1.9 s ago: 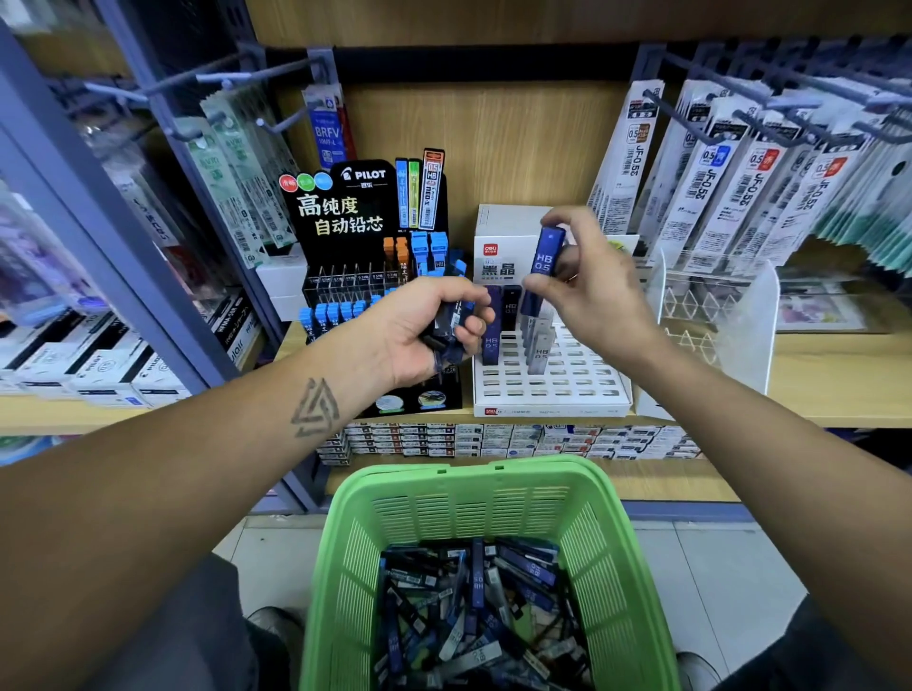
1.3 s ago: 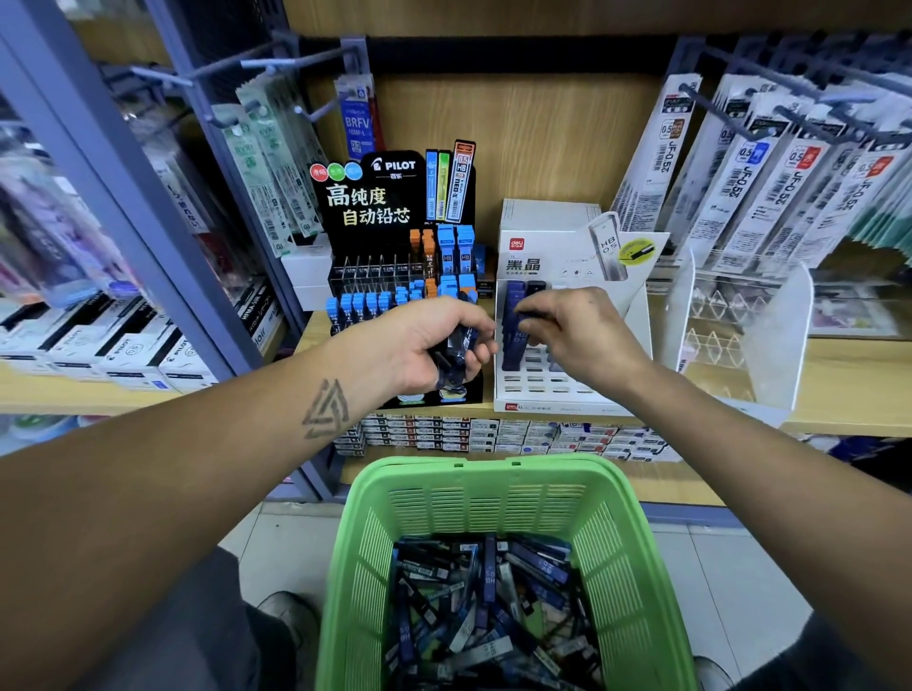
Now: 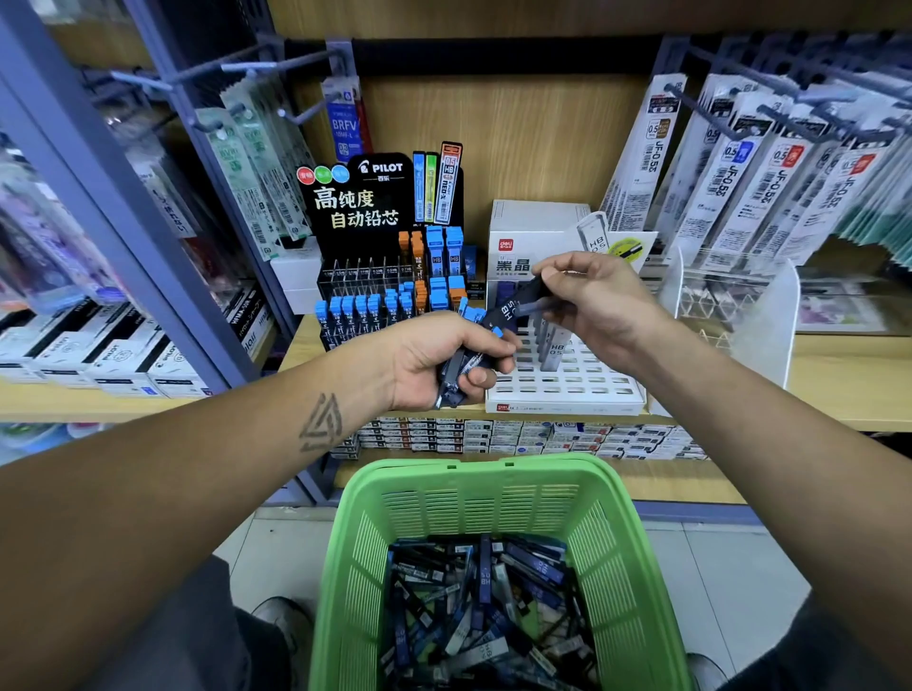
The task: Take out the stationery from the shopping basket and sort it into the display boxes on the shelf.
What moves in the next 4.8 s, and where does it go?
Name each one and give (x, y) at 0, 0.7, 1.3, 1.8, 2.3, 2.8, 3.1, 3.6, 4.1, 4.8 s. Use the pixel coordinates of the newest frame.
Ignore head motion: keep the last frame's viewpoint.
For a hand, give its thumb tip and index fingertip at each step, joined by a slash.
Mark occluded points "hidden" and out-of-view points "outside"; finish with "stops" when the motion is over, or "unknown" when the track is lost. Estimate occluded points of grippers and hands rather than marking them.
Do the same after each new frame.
black HB lead case: (516, 302) (511, 296) (499, 290) (536, 294) (526, 302) stops
bunch of blue-capped lead cases: (462, 363) (466, 339) (459, 338) (466, 339) (460, 354) (464, 356) (465, 356) (460, 359) (391, 355) (269, 341)
slim blue-capped lead case: hidden hidden hidden hidden hidden hidden hidden hidden (433, 327) (367, 360)
left hand: (508, 356)/(515, 349) (522, 308)/(517, 304) (501, 303)/(492, 309) (498, 324)/(497, 324) (513, 341)/(500, 343) (499, 351)/(503, 346) (501, 352)/(507, 348) (489, 351)/(500, 342) (425, 343)/(441, 335) (293, 328)/(299, 329)
right hand: (541, 275)/(536, 274) (528, 280)/(535, 282) (503, 345)/(495, 282) (535, 281)/(531, 265) (533, 293)/(536, 282) (528, 293)/(529, 283) (526, 293)/(529, 284) (517, 279)/(508, 281) (433, 307)/(432, 308) (375, 332)/(354, 334)

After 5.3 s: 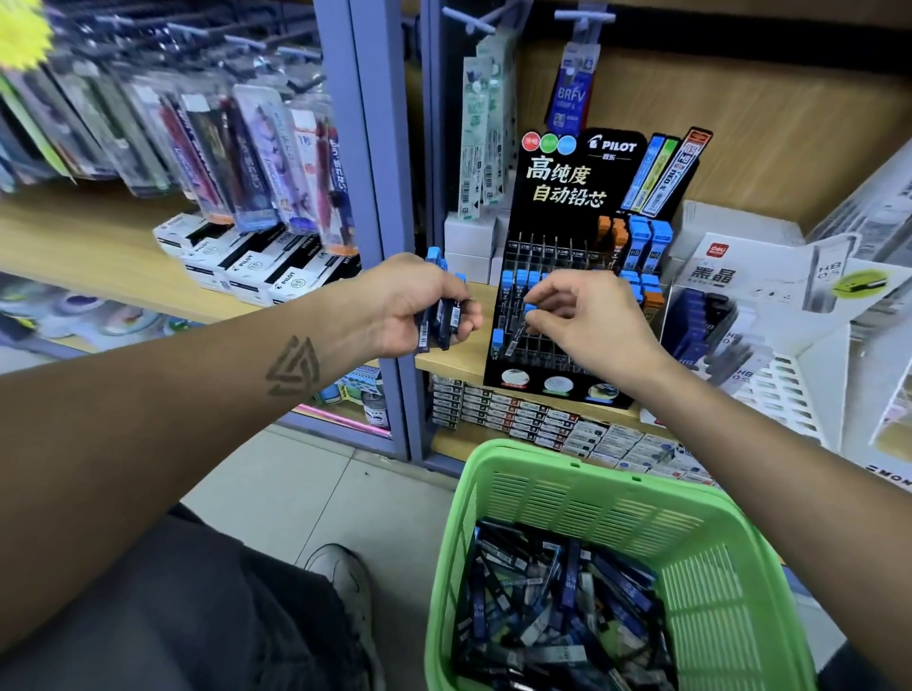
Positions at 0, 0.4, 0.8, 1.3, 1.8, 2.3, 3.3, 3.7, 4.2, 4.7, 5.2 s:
bunch of blue-capped lead cases: (439, 306) (440, 309) (438, 305) (454, 310) (469, 323) (452, 309) (479, 318) (458, 310) (457, 312) (482, 310) (499, 338)
slim blue-capped lead case: (519, 332) (512, 333) (513, 339) (522, 321) (516, 312) (520, 327) (502, 301) (540, 293) (510, 347) stops
slim blue-capped lead case: hidden hidden hidden hidden hidden hidden hidden hidden hidden (507, 304) (523, 350)
left hand: (466, 304)/(470, 306) (469, 307)/(473, 311) (467, 301)/(469, 305) (496, 307)/(493, 309) (514, 324)/(516, 325) (478, 299)/(486, 299) (512, 314)/(522, 318) (487, 308)/(490, 309) (494, 302)/(498, 307) (522, 314)/(535, 310) (544, 345)/(554, 340)
right hand: (529, 313)/(527, 306) (519, 317)/(520, 307) (520, 325)/(520, 318) (540, 303)/(524, 301) (540, 288)/(537, 280) (523, 313)/(525, 304) (517, 300)/(512, 291) (557, 263)/(567, 265) (516, 314)/(521, 319) (532, 290)/(512, 280) (536, 312)/(538, 309)

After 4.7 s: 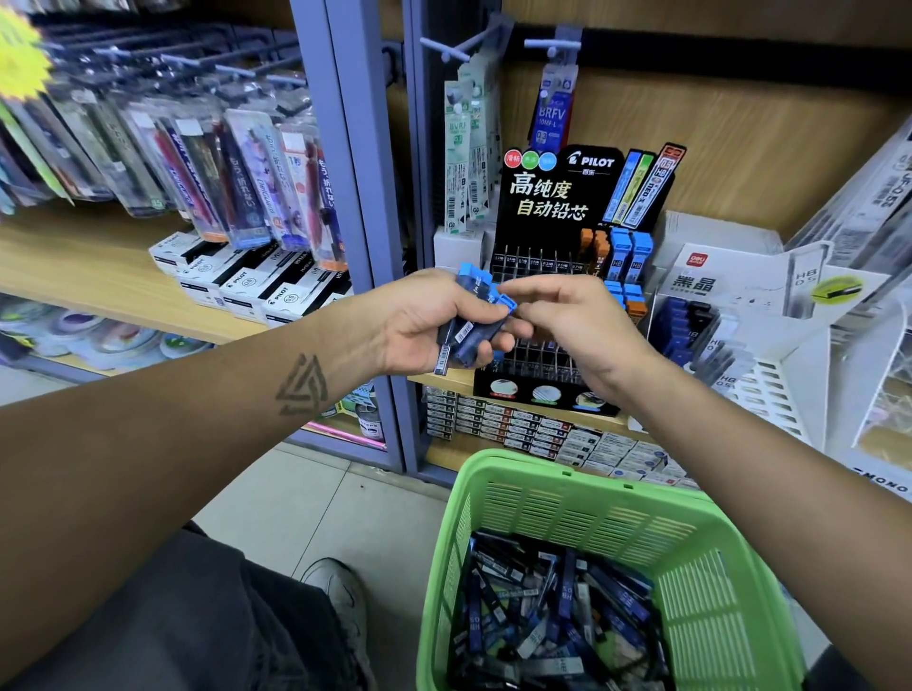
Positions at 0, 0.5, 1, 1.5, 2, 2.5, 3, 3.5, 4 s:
bunch of blue-capped lead cases: (469, 322) (485, 349) (452, 311) (468, 327) (482, 347) (452, 332) (455, 334) (468, 325) (487, 343)
slim blue-capped lead case: (493, 315) (509, 359) (540, 335) (505, 355) (518, 317) (546, 339) (527, 345) (511, 352) (516, 329)
left hand: (507, 324)/(520, 321) (529, 355)/(539, 350) (488, 307)/(493, 318) (497, 330)/(512, 334) (520, 354)/(531, 358) (519, 303)/(508, 321) (521, 308)/(502, 330) (506, 278)/(514, 326) (528, 287)/(532, 346)
right hand: (517, 302)/(498, 292) (520, 323)/(523, 319) (551, 309)/(545, 300) (508, 356)/(511, 361) (545, 294)/(540, 291) (551, 322)/(552, 323) (530, 327)/(532, 324) (513, 332)/(511, 348) (529, 309)/(518, 318)

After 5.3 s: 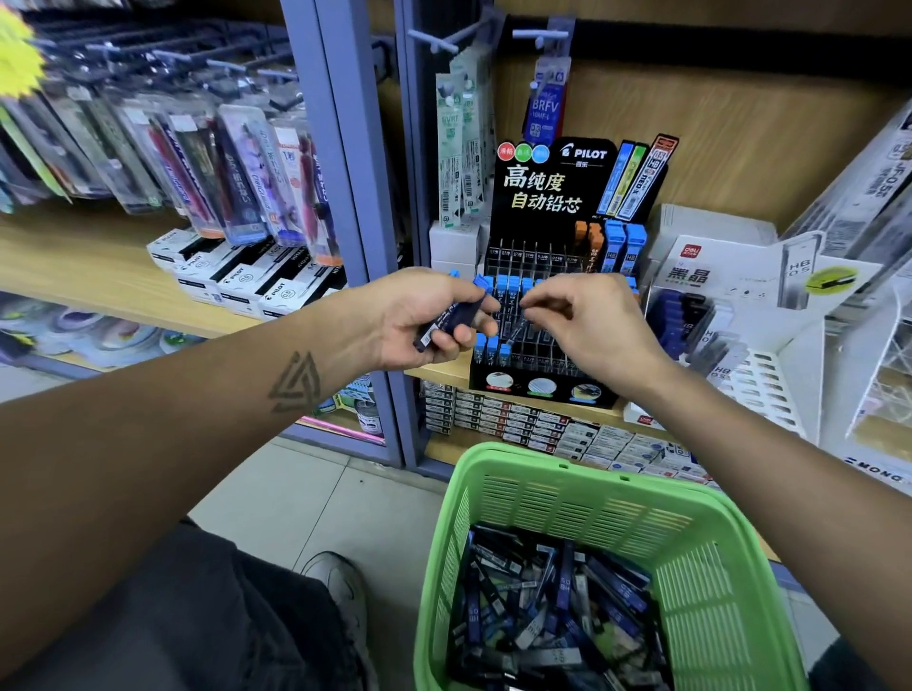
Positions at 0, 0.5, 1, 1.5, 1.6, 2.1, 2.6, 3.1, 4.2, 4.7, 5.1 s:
bunch of blue-capped lead cases: (449, 321) (459, 321) (462, 320) (483, 357) (489, 356) (462, 318) (479, 304) (469, 309) (453, 293) (473, 294) (480, 292)
slim blue-capped lead case: (513, 328) (508, 336) (505, 349) (508, 325) (513, 325) (549, 328) (520, 337) (505, 351) stops
slim blue-capped lead case: hidden hidden hidden hidden hidden hidden hidden hidden (535, 330) (519, 340) (517, 351)
wide blue-capped HB lead case: hidden hidden hidden hidden hidden hidden hidden hidden (459, 280) (478, 277) (485, 276)
left hand: (479, 300)/(496, 311) (490, 305)/(506, 321) (486, 312)/(505, 321) (532, 362)/(536, 363) (537, 362)/(544, 367) (498, 304)/(506, 315) (493, 301)/(511, 316) (503, 299)/(503, 311) (473, 292)/(489, 303) (483, 288)/(500, 301) (499, 300)/(518, 300)
right hand: (527, 311)/(520, 304) (518, 313)/(513, 311) (523, 334)/(500, 334) (520, 323)/(515, 309) (525, 319)/(522, 310) (562, 303)/(561, 305) (526, 322)/(525, 322) (519, 340)/(520, 339) (551, 298)/(549, 292) (519, 323)/(520, 320) (517, 341)/(510, 341)

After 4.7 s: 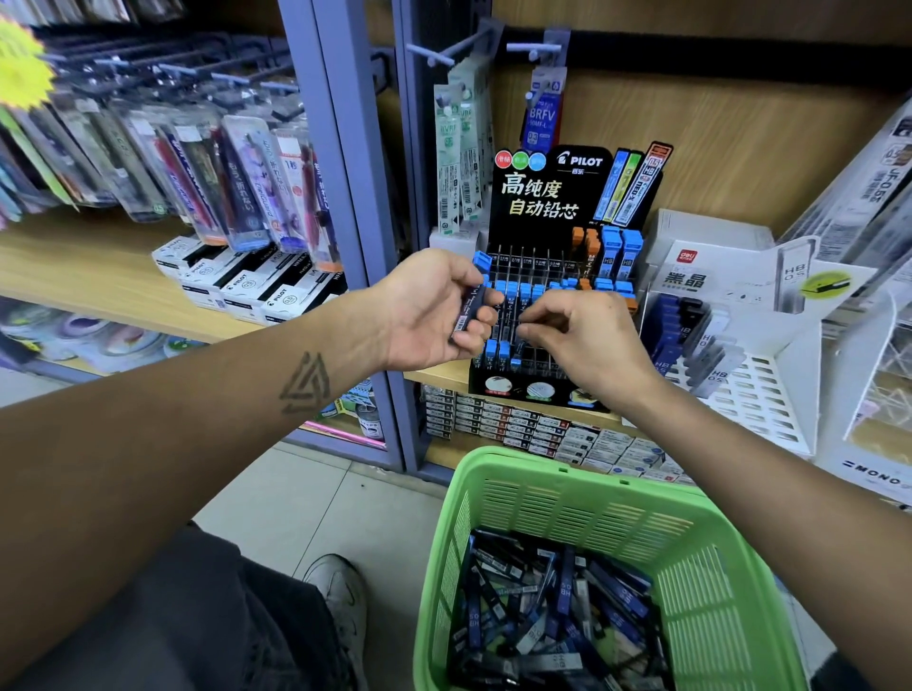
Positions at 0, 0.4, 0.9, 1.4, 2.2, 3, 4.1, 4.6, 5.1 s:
slim blue-capped lead case: (517, 345) (515, 355) (517, 306) (533, 315) (515, 356) hidden (510, 352) stops
wide blue-capped HB lead case: (476, 282) (483, 281) (494, 283) (482, 286) (493, 301) (619, 343) (583, 372) (593, 368) (593, 368)
left hand: (481, 293)/(498, 306) (497, 305)/(516, 305) (502, 306)/(516, 316) (480, 305)/(473, 305) (477, 318)/(481, 318) (583, 359)/(588, 373) (546, 403)/(562, 390) (543, 397)/(554, 408) (538, 582)/(543, 570)
right hand: (517, 328)/(519, 325) (515, 345)/(509, 345) (541, 298)/(533, 284) (543, 300)/(546, 288) (528, 343)/(510, 336) (646, 321)/(641, 308) (596, 359)/(586, 356) (657, 382)/(628, 385) (624, 610)/(619, 596)

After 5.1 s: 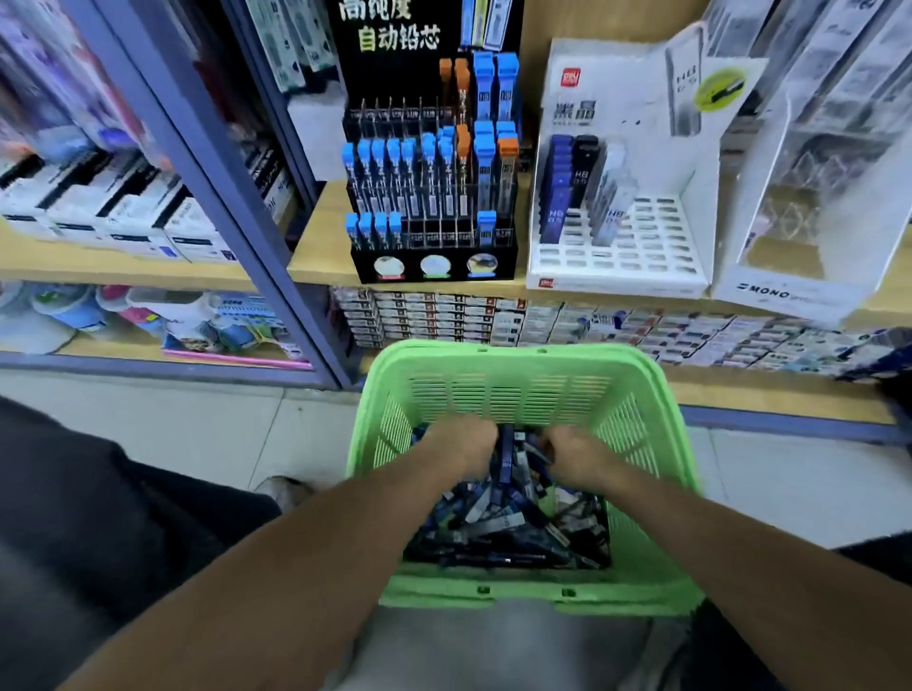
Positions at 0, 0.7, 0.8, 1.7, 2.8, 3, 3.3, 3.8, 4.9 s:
bunch of assorted lead cases: hidden hidden hidden (477, 480) (486, 502) (485, 494) (483, 485) (492, 455) (556, 202)
translucent grey lead case: hidden hidden hidden (531, 471) (509, 462) (514, 463) (534, 454) (521, 414) (641, 233)
left hand: (469, 460)/(474, 449) (454, 489)/(439, 441) (455, 486)/(443, 442) (478, 482)/(469, 487) (511, 476)/(491, 477) (507, 483)/(490, 476) (504, 489)/(493, 480) (523, 457)/(514, 450) (590, 205)/(601, 203)
right hand: (554, 469)/(550, 459) (547, 492)/(566, 447) (550, 491)/(562, 448) (512, 493)/(527, 493) (499, 498)/(496, 481) (509, 491)/(506, 472) (531, 480)/(527, 468) (519, 417)/(525, 390) (636, 192)/(641, 187)

